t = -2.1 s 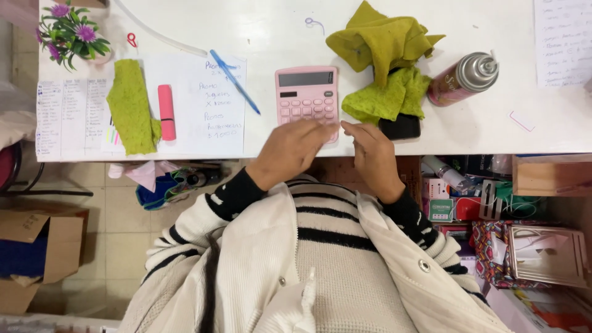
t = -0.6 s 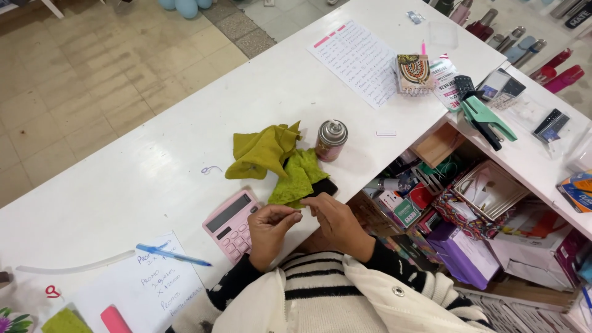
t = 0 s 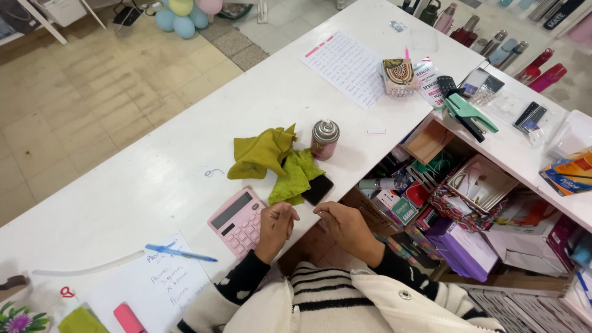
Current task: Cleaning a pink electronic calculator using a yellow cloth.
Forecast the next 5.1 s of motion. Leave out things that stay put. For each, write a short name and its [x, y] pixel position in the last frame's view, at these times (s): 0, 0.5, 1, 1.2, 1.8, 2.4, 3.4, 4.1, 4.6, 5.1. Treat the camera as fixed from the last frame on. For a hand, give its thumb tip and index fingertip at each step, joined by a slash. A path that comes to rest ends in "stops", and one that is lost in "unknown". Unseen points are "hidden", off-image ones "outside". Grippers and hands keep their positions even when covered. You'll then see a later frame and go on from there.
left hand: [287, 206]/[293, 222] [299, 225]/[293, 249] [298, 219]/[308, 228] [294, 215]/[313, 219] [299, 208]/[308, 225] [304, 219]/[314, 226] [275, 191]/[286, 223] [279, 186]/[295, 209] [321, 223]/[327, 239] [308, 232]/[319, 241]
right hand: [322, 214]/[317, 210] [320, 227]/[323, 230] [316, 231]/[313, 223] [310, 237]/[306, 230] [285, 260]/[290, 246] [288, 264]/[303, 260] [298, 236]/[291, 232] [299, 245]/[288, 230] [298, 285]/[319, 269] [299, 261]/[314, 269]

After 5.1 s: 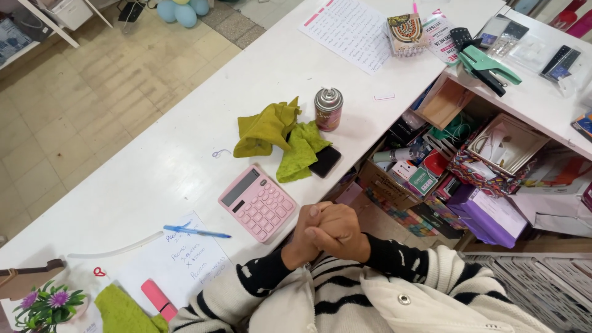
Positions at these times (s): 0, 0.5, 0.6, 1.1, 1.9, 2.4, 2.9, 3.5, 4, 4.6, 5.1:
left hand: [316, 208]/[330, 216] [287, 186]/[312, 202] [286, 183]/[301, 209] [277, 171]/[287, 205] [260, 172]/[298, 150] [315, 214]/[346, 181] [282, 194]/[333, 167] [311, 185]/[349, 170] [281, 170]/[317, 153] [275, 173]/[315, 151] [305, 190]/[336, 169]
right hand: [307, 235]/[324, 243] [308, 211]/[303, 203] [304, 219]/[301, 214] [297, 225]/[288, 210] [331, 226]/[318, 166] [338, 198]/[317, 160] [294, 271]/[278, 215] [313, 210]/[315, 154] [299, 228]/[299, 179] [286, 261]/[281, 203] [320, 198]/[338, 157]

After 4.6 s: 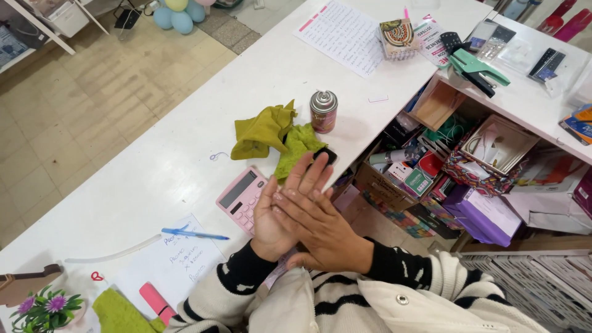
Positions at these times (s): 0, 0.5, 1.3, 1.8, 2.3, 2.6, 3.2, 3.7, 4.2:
left hand: [273, 177]/[313, 155] [303, 194]/[334, 173] [306, 196]/[348, 181] [259, 186]/[296, 155] [316, 219]/[328, 183] [298, 203]/[313, 169] [309, 211]/[333, 176] [320, 214]/[325, 174] [270, 169]/[296, 148]
right hand: [285, 265]/[279, 208] [319, 202]/[335, 161] [332, 192]/[336, 149] [300, 270]/[284, 215] [331, 204]/[327, 152] [317, 240]/[306, 182] [338, 218]/[316, 175] [320, 218]/[327, 169] [317, 239]/[294, 209]

